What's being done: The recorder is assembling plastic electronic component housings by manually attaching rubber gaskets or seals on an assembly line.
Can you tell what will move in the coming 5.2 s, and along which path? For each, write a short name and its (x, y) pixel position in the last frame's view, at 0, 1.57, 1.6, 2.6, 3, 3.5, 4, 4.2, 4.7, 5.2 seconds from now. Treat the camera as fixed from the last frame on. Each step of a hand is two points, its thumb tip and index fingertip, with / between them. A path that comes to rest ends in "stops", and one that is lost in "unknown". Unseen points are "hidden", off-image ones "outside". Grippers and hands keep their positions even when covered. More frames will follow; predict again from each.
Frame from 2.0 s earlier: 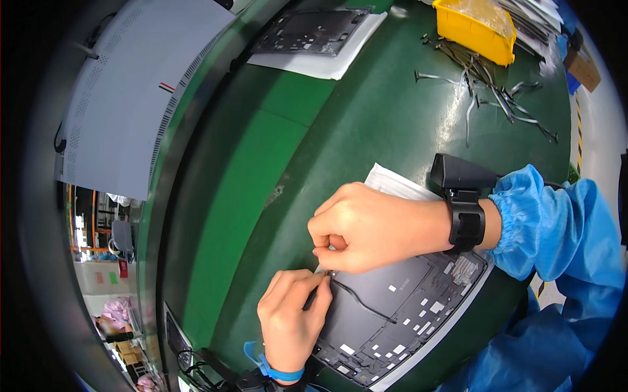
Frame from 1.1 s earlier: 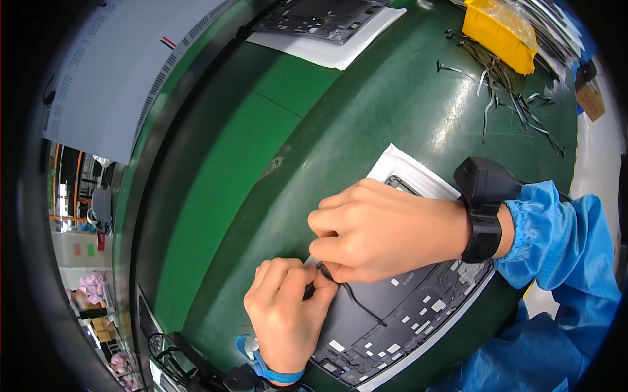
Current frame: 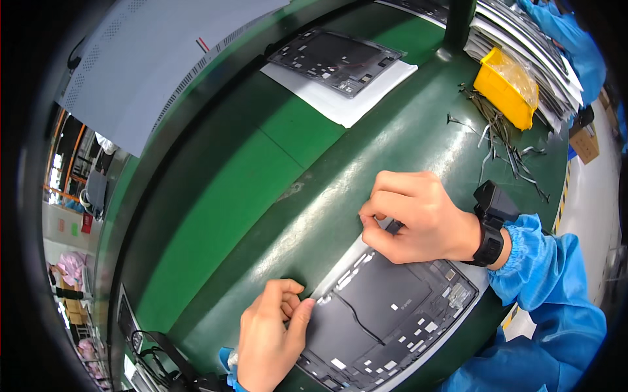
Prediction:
dark plastic housing on white sheet: (383, 312) (192, 195) (194, 191) (177, 210) stops
dark plastic housing on white sheet: (334, 61) (334, 61) (334, 61) (305, 81) (303, 87) (317, 216) (378, 319) (390, 327) (389, 335) (391, 331)
thin black gasket strip: hidden hidden hidden (451, 129) (444, 110) (465, 106) (416, 188) (417, 274) (401, 335) (406, 328)
left hand: (310, 304)/(298, 293) (171, 183)/(169, 180) (169, 181)/(168, 177) (264, 131)/(253, 150) (273, 131)/(265, 147) (296, 252)/(290, 232) (451, 373)/(437, 330) (416, 366)/(416, 366) (365, 325)/(361, 310) (360, 326)/(359, 306)
right hand: (372, 218)/(381, 220) (348, 211)/(355, 211) (345, 212)/(353, 213) (448, 136)/(442, 123) (448, 114)/(435, 104) (462, 78)/(452, 68) (411, 170)/(407, 166) (398, 244)/(401, 237) (385, 326)/(376, 318) (396, 328)/(392, 325)

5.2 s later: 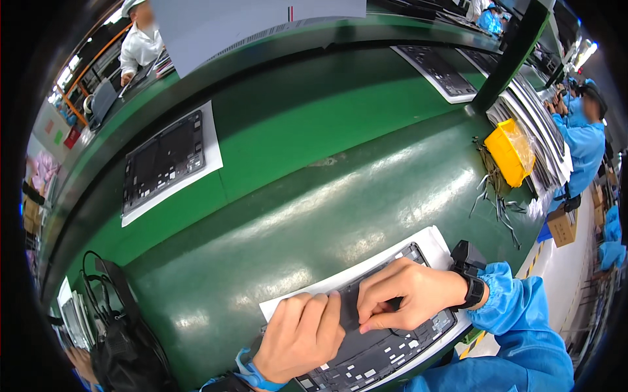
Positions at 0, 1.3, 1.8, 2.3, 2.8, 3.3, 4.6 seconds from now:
dark plastic housing on white sheet: (365, 325) (363, 318) (361, 314) (368, 312) (375, 309) (371, 309) (380, 299)
thin black gasket strip: (378, 328) (351, 309) (360, 314) (365, 309) (365, 310) (361, 312) (366, 304)
left hand: (328, 320)/(334, 296) (320, 320)/(333, 294) (324, 315)/(333, 289) (330, 318)/(346, 288) (327, 316)/(347, 287) (327, 314)/(348, 287) (338, 284)/(339, 278)
right hand: (367, 327)/(365, 322) (359, 294)/(357, 286) (362, 289)/(361, 283) (359, 278)/(373, 268) (368, 277)/(373, 270) (365, 280)/(374, 270) (371, 272)/(371, 262)

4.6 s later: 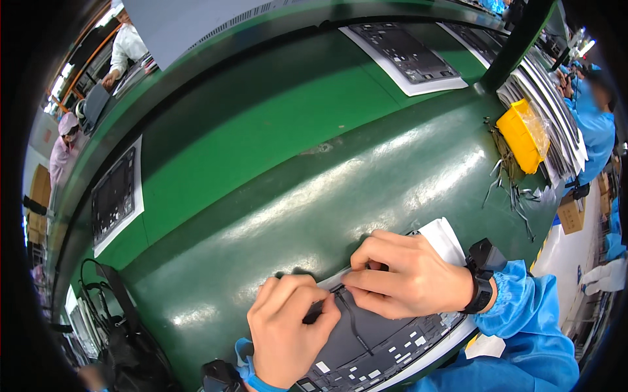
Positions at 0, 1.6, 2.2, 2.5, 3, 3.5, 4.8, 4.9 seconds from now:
dark plastic housing on white sheet: (365, 328) (336, 320) (359, 310) (367, 310) (363, 308) (368, 306) (369, 309) (312, 267)
thin black gasket strip: (353, 324) (333, 317) (347, 316) (353, 317) (351, 315) (357, 312) (342, 303) (342, 303)
left hand: (324, 300)/(323, 296) (318, 299)/(311, 293) (313, 297)/(311, 292) (315, 298)/(313, 295) (308, 295)/(315, 293) (315, 298)/(311, 290) (285, 277)/(274, 277) (232, 227)/(225, 229)
right hand: (360, 288)/(359, 279) (346, 280)/(338, 280) (352, 286)/(361, 278) (353, 292)/(371, 283) (345, 292)/(370, 282) (343, 292)/(363, 285) (358, 238)/(348, 230) (368, 245)/(353, 240)

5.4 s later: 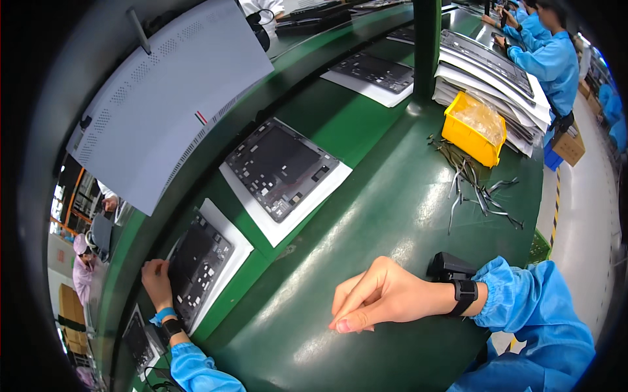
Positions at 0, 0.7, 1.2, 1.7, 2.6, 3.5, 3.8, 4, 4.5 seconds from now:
dark plastic housing on white sheet: (281, 169) (281, 169) (281, 169) (281, 169) (281, 169) (264, 191) (253, 194) (247, 200) (324, 294)
left hand: (163, 262)/(161, 264) (333, 270)/(333, 272) (375, 321)/(380, 302) (384, 320)/(393, 305) (387, 304)/(388, 291) (237, 217)/(220, 244) (233, 224)/(226, 236) (222, 232)/(220, 238) (343, 349)/(328, 324)
right hand: (340, 326)/(334, 328) (369, 297)/(360, 309) (382, 317)/(384, 325) (389, 317)/(394, 324) (394, 301)/(394, 311) (425, 250)/(432, 258) (427, 249)/(431, 253) (475, 205)/(475, 218) (466, 181)/(461, 170)

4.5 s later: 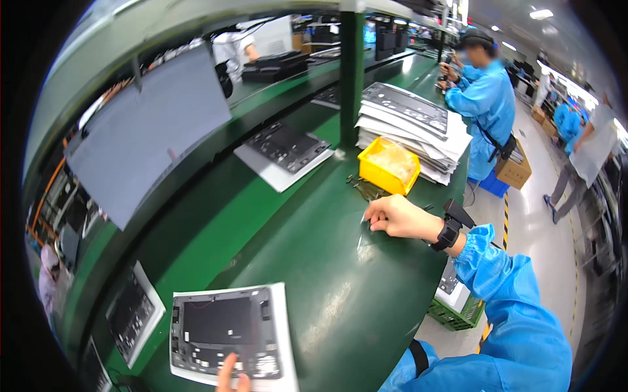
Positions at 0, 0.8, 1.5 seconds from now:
dark plastic housing on white sheet: (226, 331) (298, 346) (296, 339)
thin black gasket strip: (367, 221) (290, 331) (291, 332)
left hand: (249, 378)/(237, 357) (259, 336)/(252, 339) (262, 336)/(264, 319)
right hand: (372, 229)/(368, 219) (283, 313)/(276, 306) (282, 314)/(277, 311)

